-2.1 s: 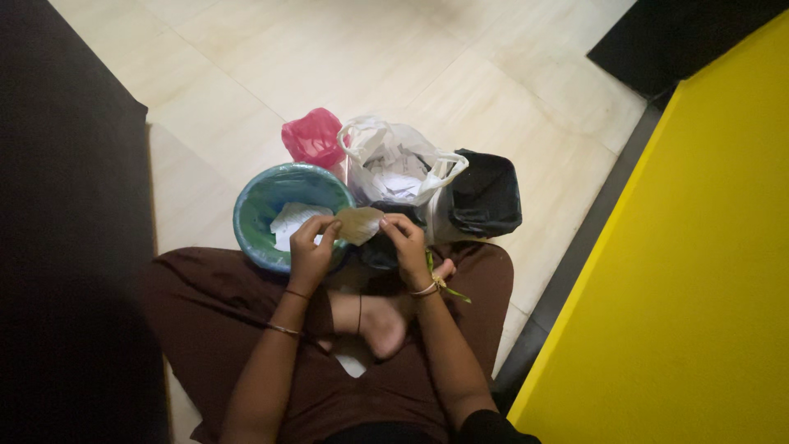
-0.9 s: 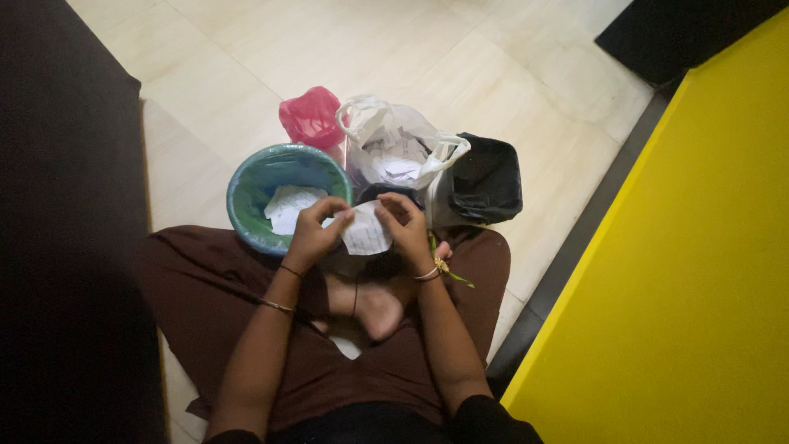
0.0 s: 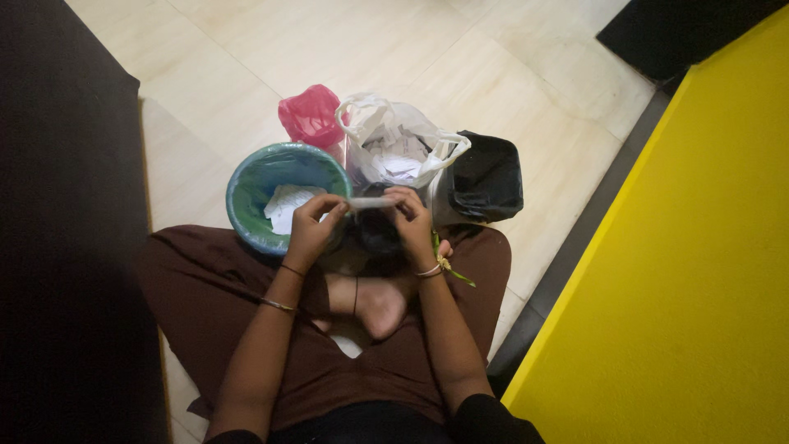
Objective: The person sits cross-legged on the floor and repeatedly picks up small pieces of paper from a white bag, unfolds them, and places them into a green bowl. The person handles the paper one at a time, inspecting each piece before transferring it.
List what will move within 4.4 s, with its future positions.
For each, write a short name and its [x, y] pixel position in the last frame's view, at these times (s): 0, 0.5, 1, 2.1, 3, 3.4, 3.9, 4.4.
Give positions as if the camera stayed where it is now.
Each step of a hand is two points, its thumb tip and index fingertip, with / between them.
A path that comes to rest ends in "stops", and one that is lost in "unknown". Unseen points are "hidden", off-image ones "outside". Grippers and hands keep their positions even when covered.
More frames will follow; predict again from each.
small white paper slip: [370, 202] [367, 190] [365, 189] [355, 198] [353, 193] [362, 195] [362, 204] [363, 201]
left hand: [344, 207]/[345, 204] [338, 208]/[344, 202] [351, 213]/[347, 205] [336, 199]/[328, 195] [336, 205]/[336, 198] [340, 204]/[338, 199] [336, 203]/[336, 197] [335, 210]/[342, 194]

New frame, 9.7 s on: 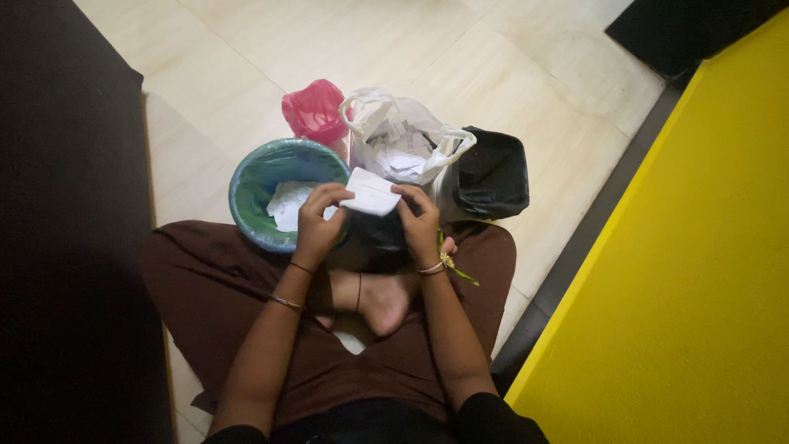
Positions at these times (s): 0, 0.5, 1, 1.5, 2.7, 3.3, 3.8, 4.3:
left hand: [342, 206]/[349, 196] [342, 197]/[336, 186] [339, 201]/[343, 188] [344, 197]/[340, 190] [335, 199]/[342, 196] [340, 196]/[336, 192] [339, 204]/[342, 194] [338, 198]/[334, 195]

